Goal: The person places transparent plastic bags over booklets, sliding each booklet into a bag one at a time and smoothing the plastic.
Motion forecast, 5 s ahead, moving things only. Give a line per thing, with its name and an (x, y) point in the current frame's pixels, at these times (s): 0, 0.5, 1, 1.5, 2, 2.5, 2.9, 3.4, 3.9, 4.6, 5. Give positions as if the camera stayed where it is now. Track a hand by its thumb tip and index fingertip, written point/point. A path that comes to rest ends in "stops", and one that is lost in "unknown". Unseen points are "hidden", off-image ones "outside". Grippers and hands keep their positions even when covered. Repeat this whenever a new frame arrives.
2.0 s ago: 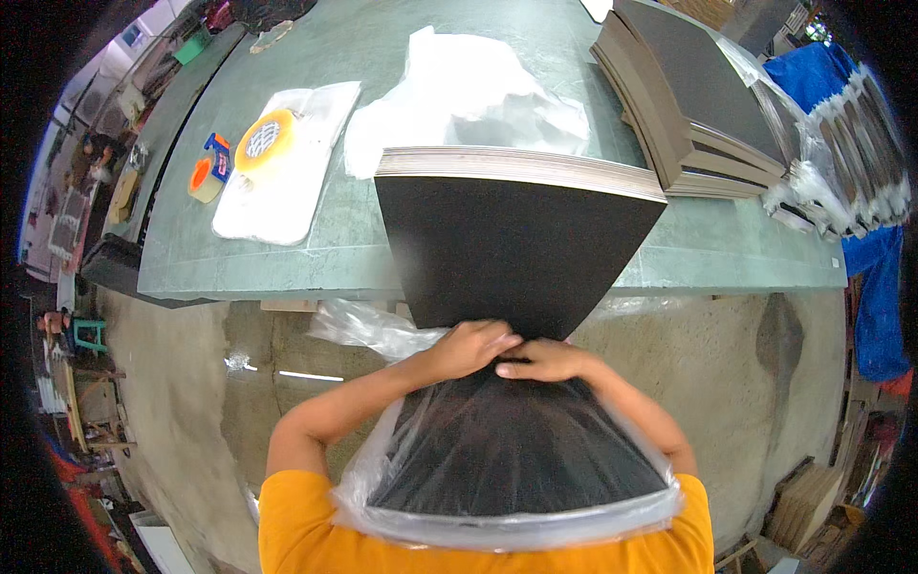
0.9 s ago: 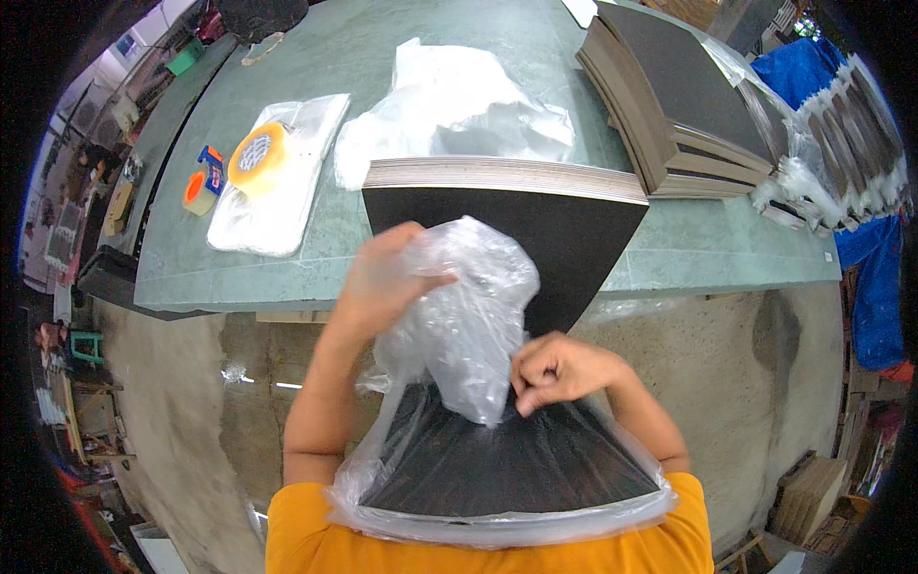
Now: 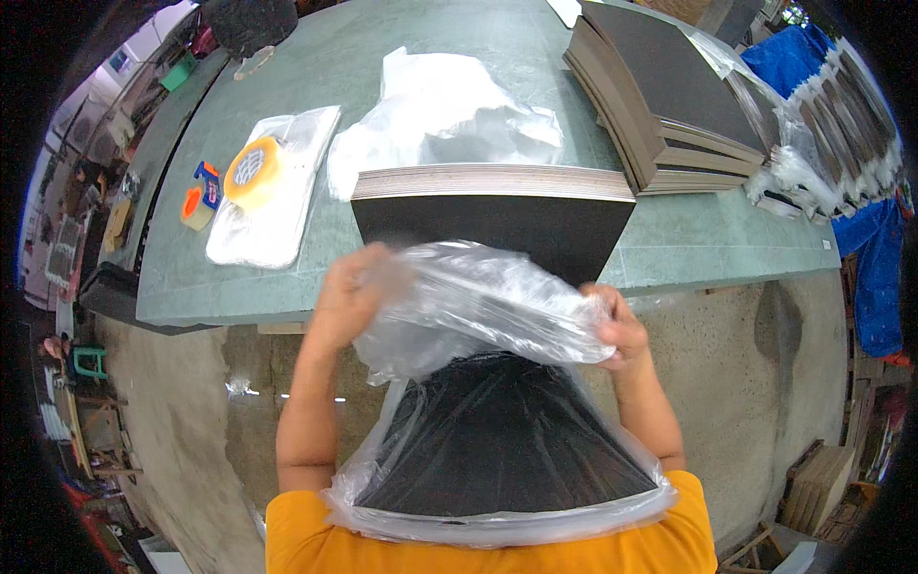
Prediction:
clear plastic bag: (480, 304) (496, 325) (469, 286) (460, 271) (462, 243) (448, 265) (552, 313) (514, 368) (488, 338) (484, 276) (502, 368)
black and white booklet: (499, 230) (499, 230) (499, 230) (499, 230) (499, 230) (499, 230) (499, 230) (499, 230) (499, 230) (485, 305) (503, 374)
left hand: (408, 280)/(398, 284) (410, 315)/(401, 316) (364, 275)/(355, 290) (519, 362)/(501, 361) (515, 334)/(493, 337) (551, 390)/(534, 320) (504, 308)/(499, 318) (446, 463)/(454, 445) (400, 354)/(388, 346) (323, 271)/(356, 220) (367, 367)/(390, 341)
right hand: (619, 343)/(571, 318) (595, 247)/(572, 269) (536, 384)/(532, 340) (515, 346)/(522, 352) (528, 312)/(527, 335) (557, 356)/(537, 357) (566, 277)/(549, 298) (557, 400)/(556, 368) (591, 389)/(584, 367) (665, 283)/(655, 239) (605, 355)/(585, 346)

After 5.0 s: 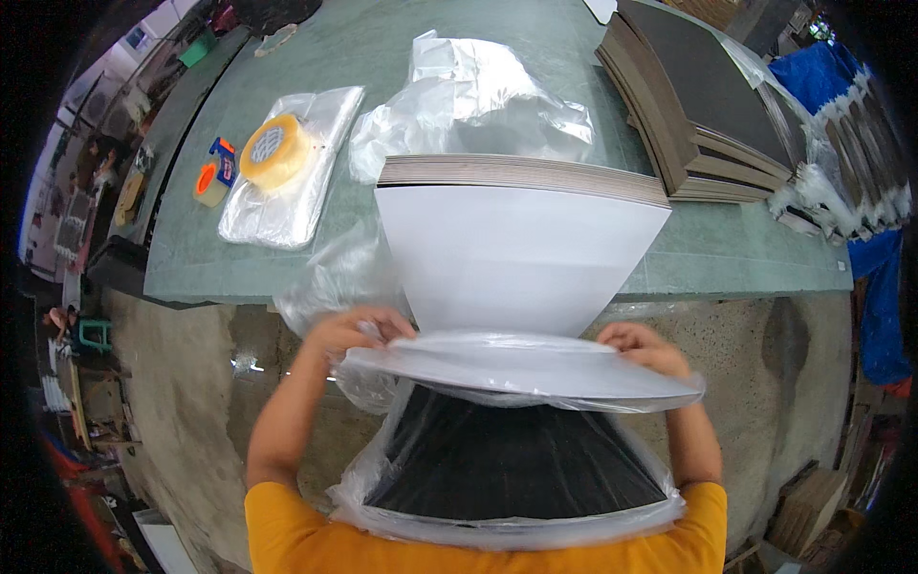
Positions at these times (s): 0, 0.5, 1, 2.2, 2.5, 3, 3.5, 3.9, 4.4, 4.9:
clear plastic bag: (524, 367) (511, 421) (513, 448) (522, 452) stops
black and white booklet: (524, 373) (511, 408) (513, 444) (523, 444) stops
clear plastic bag: (337, 280) (347, 323) (426, 332) (492, 304) (488, 298) (510, 288) (576, 322) (516, 368) (580, 300) (527, 259)
black and white booklet: (516, 255) (516, 255) (516, 255) (516, 255) (516, 255) (516, 255) (516, 255) (516, 255) (516, 255) (516, 292)
left hand: (383, 355)/(408, 329) (404, 406)/(425, 394) (574, 326)/(578, 313) (456, 285)/(453, 223) (444, 276)/(436, 229) (366, 224)/(357, 228) (531, 306)/(512, 318) (420, 302)/(452, 301) (430, 341)/(407, 343) (346, 254)/(377, 198)
right hand: (625, 362)/(606, 350) (688, 401)/(641, 408) (503, 374)/(501, 347) (555, 375)/(549, 348) (545, 349)/(551, 341) (594, 308)/(587, 327) (592, 313)/(570, 309) (540, 417)/(529, 402) (709, 243)/(717, 221) (690, 290)/(697, 235)

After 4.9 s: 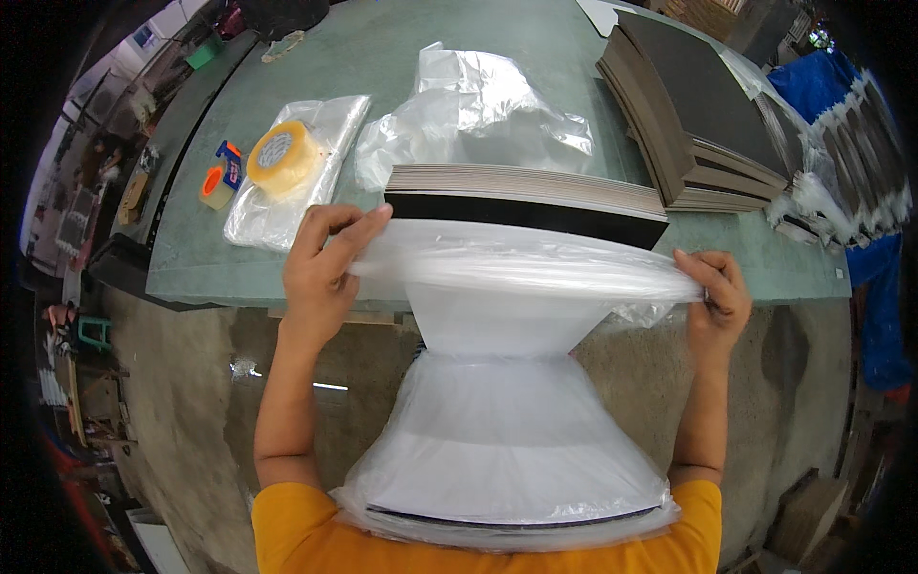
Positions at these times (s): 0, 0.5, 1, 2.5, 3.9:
clear plastic bag: (524, 265) (524, 350) (502, 441) (517, 447) (517, 447)
black and white booklet: (514, 298) (524, 355) (502, 440) (516, 442) (516, 442)
clear plastic bag: hidden hidden hidden (420, 115) (524, 331)
left hand: (349, 261)/(381, 207) (411, 356)/(416, 348) (463, 419)/(480, 411) (412, 255)/(401, 219) (316, 339)/(315, 345)
right hand: (683, 296)/(688, 242) (573, 360)/(572, 348) (523, 438)/(500, 423) (531, 383)/(518, 372) (693, 292)/(685, 302)

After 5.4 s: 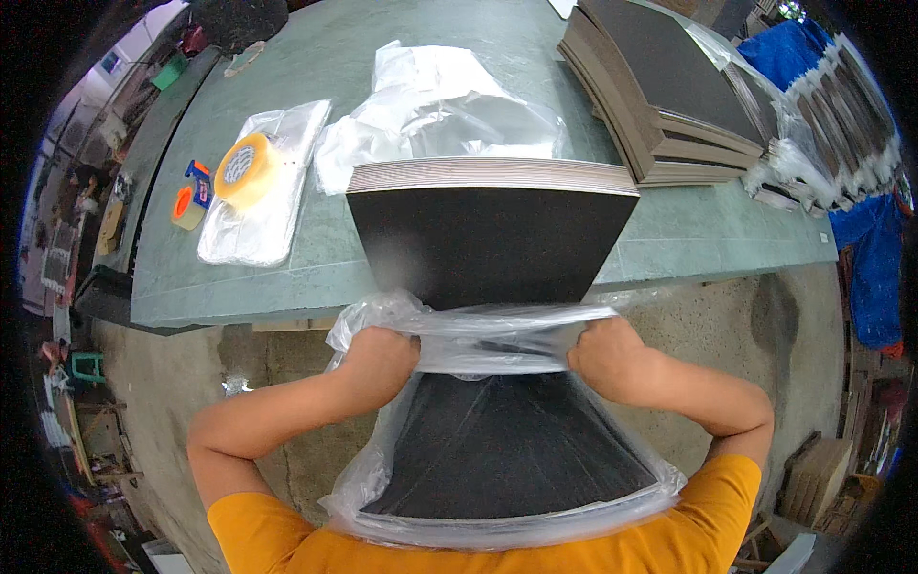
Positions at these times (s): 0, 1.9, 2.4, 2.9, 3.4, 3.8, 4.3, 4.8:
clear plastic bag: (495, 342) (498, 438) (495, 452) stops
black and white booklet: (492, 251) (498, 431) (500, 445) stops
clear plastic bag: (370, 316) (374, 353) (499, 316) (478, 339) (466, 313) (477, 329) (486, 365) (503, 343)
left hand: (408, 368)/(395, 358) (477, 383)/(476, 378) (488, 298)/(492, 288) (462, 297)/(453, 298) (484, 332)/(472, 336) (507, 399)/(501, 362) (480, 330)/(490, 333) (415, 390)/(402, 373)
right hand: (593, 369)/(587, 361) (510, 399)/(503, 372) (516, 348)/(504, 326) (531, 342)/(526, 339) (548, 305)/(543, 321) (590, 339)/(583, 337) (526, 402)/(506, 393) (586, 369)/(586, 354)

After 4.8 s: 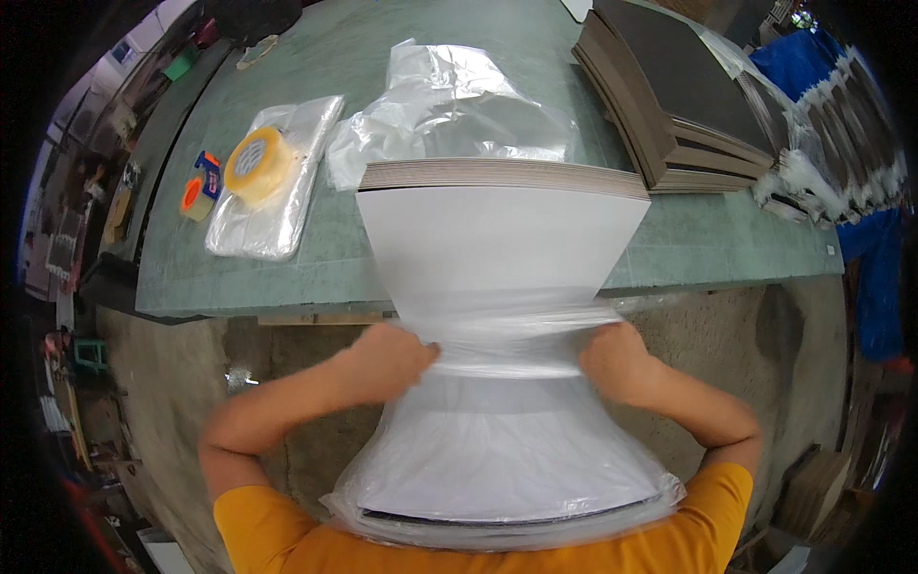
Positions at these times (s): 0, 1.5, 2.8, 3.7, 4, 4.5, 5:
clear plastic bag: (509, 344) (498, 408) (504, 433) stops
black and white booklet: (502, 251) (496, 400) (507, 433) stops
clear plastic bag: hidden hidden (461, 106) (380, 108) (476, 359) (478, 303) (481, 296)
left hand: (420, 389)/(407, 372) (380, 356)/(392, 354) (459, 55)/(460, 53) (385, 267)/(356, 222) (475, 333)/(466, 338) (388, 260)/(412, 250) (472, 309)/(481, 271)
right hand: (591, 374)/(591, 358) (624, 327)/(609, 331) (502, 377)/(490, 367) (507, 373)/(498, 362) (517, 364)/(507, 336) (566, 305)/(551, 309) (530, 322)/(526, 319)

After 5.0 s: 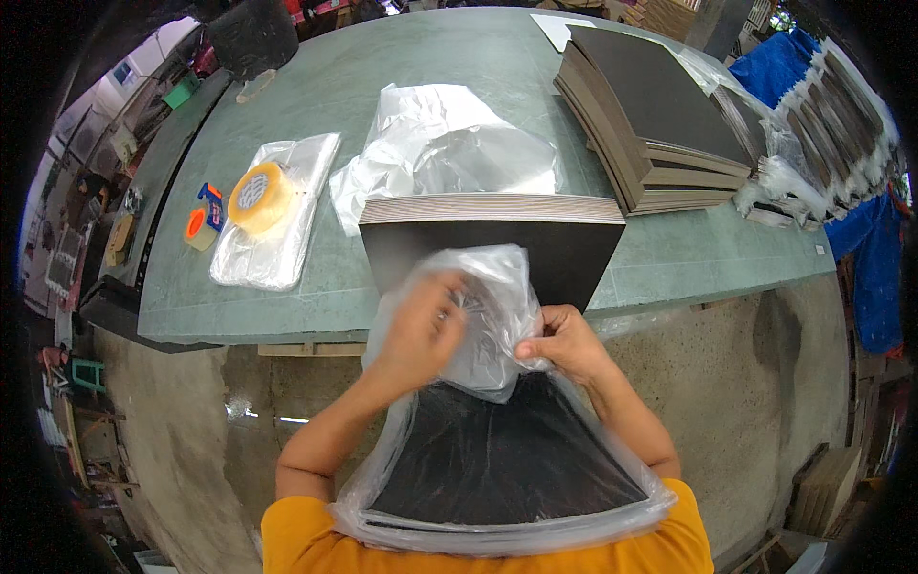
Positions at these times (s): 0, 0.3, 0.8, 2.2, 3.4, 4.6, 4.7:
clear plastic bag: (473, 319) (480, 320) (440, 367) (477, 405) (480, 272) (490, 454) (497, 459)
black and white booklet: (538, 265) (538, 265) (538, 265) (538, 265) (484, 314) (488, 441) (496, 452)
clear plastic bag: hidden hidden hidden hidden (330, 342) (363, 384) (353, 383)
left hand: (466, 330)/(473, 295) (522, 349)/(522, 314) (293, 312)/(287, 299) (442, 390)/(464, 376) (333, 268)/(353, 217) (465, 468)/(471, 459) (468, 416)/(464, 410)
right hand: (520, 342)/(517, 340) (530, 320)/(513, 317) (578, 346)/(568, 350) (563, 473)/(536, 457) (641, 264)/(621, 213) (544, 478)/(503, 455) (514, 438)/(498, 411)

